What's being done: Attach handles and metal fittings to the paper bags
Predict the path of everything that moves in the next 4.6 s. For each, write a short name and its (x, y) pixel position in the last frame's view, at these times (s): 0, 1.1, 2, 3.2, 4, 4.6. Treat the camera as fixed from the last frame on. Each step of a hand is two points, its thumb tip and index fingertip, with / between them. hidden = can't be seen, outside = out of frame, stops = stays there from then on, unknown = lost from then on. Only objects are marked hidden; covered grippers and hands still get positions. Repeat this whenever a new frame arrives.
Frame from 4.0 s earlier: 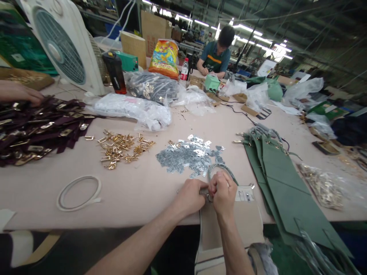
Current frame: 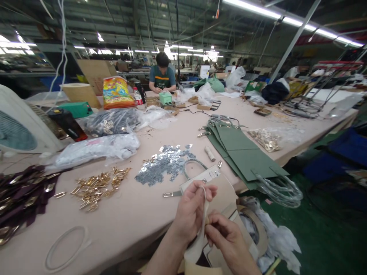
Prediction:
roll of cream masking tape: (202, 268) (196, 242) (196, 222) (190, 245) (185, 246) (184, 237)
left hand: (205, 190)/(203, 190) (220, 203)/(222, 214) (202, 189)/(205, 190) (201, 199)/(207, 200) (197, 201)/(201, 207) (195, 199)/(199, 199)
right hand: (207, 227)/(205, 234) (225, 204)/(221, 208) (213, 170)/(214, 173) (204, 200)/(202, 202) (202, 182)/(203, 186) (199, 180)/(199, 182)

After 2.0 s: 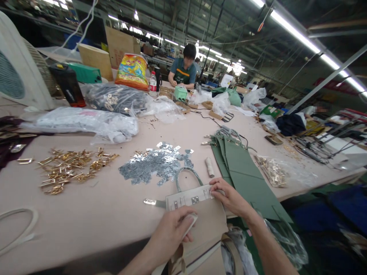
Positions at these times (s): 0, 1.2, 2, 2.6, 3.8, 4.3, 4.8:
roll of cream masking tape: (175, 264) outside outside outside outside outside outside
left hand: (196, 217)/(197, 217) (192, 234)/(198, 235) (184, 230)/(187, 238) (183, 226)/(187, 225) (176, 230)/(181, 207) (175, 230)/(178, 235) (175, 228)/(176, 236)
right hand: (213, 192)/(213, 196) (195, 235)/(191, 236) (197, 206)/(197, 210) (194, 200)/(193, 202) (181, 230)/(175, 222) (182, 228)/(180, 231) (181, 211)/(180, 214)

